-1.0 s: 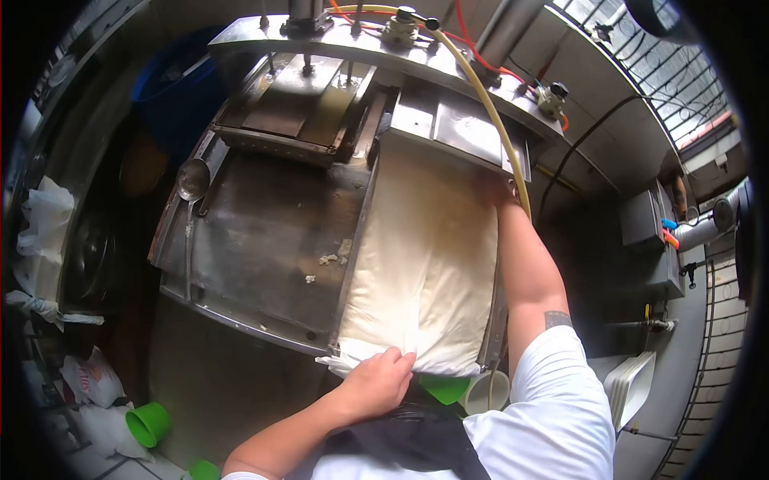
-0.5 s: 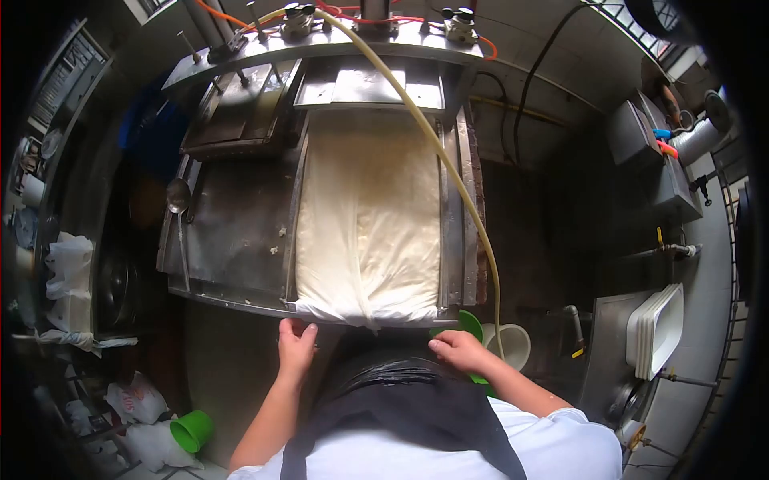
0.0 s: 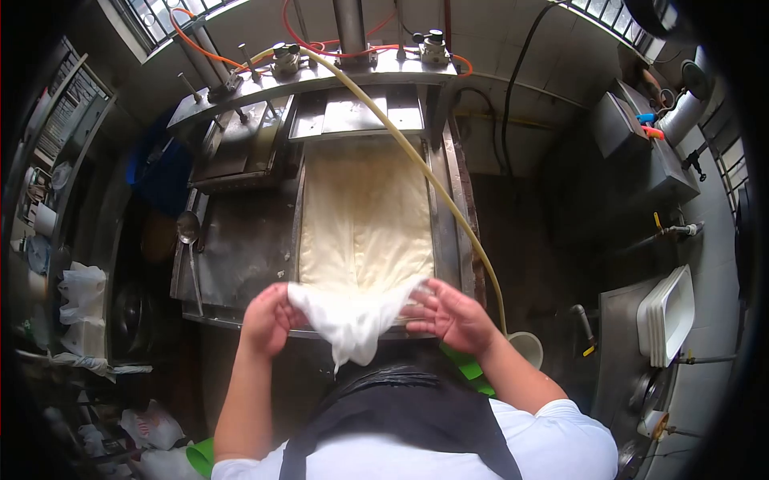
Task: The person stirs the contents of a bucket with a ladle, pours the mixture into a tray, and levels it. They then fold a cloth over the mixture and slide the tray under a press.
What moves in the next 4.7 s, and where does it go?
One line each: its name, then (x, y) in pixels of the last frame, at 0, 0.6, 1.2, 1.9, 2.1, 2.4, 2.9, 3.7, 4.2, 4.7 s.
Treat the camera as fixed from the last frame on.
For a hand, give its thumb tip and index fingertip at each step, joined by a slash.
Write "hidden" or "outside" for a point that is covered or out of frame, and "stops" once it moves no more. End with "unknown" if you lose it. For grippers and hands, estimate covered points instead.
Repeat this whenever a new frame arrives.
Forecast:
rectangular metal tray of curd: (367, 230) (369, 238) (364, 247) (370, 251) stops
white cheesecloth: (364, 246) (361, 236) (362, 245) (363, 234) (357, 226) (362, 236) (364, 237) stops
left hand: (283, 290)/(293, 289) (297, 267)/(291, 274) (295, 229)/(290, 232) (321, 144)/(322, 144) (296, 168)/(301, 163) (328, 150)/(324, 143) (304, 224)/(301, 222) (323, 183)/(320, 178) (314, 203)/(307, 195) (295, 217)/(295, 228)
right hand: (437, 294)/(418, 294) (435, 277)/(443, 270) (340, 136)/(352, 128) (383, 135)/(391, 130) (401, 193)/(401, 184) (430, 224)/(432, 216) (419, 200)/(419, 196) (397, 196)/(396, 188) (413, 208)/(415, 202) (433, 241)/(438, 239)

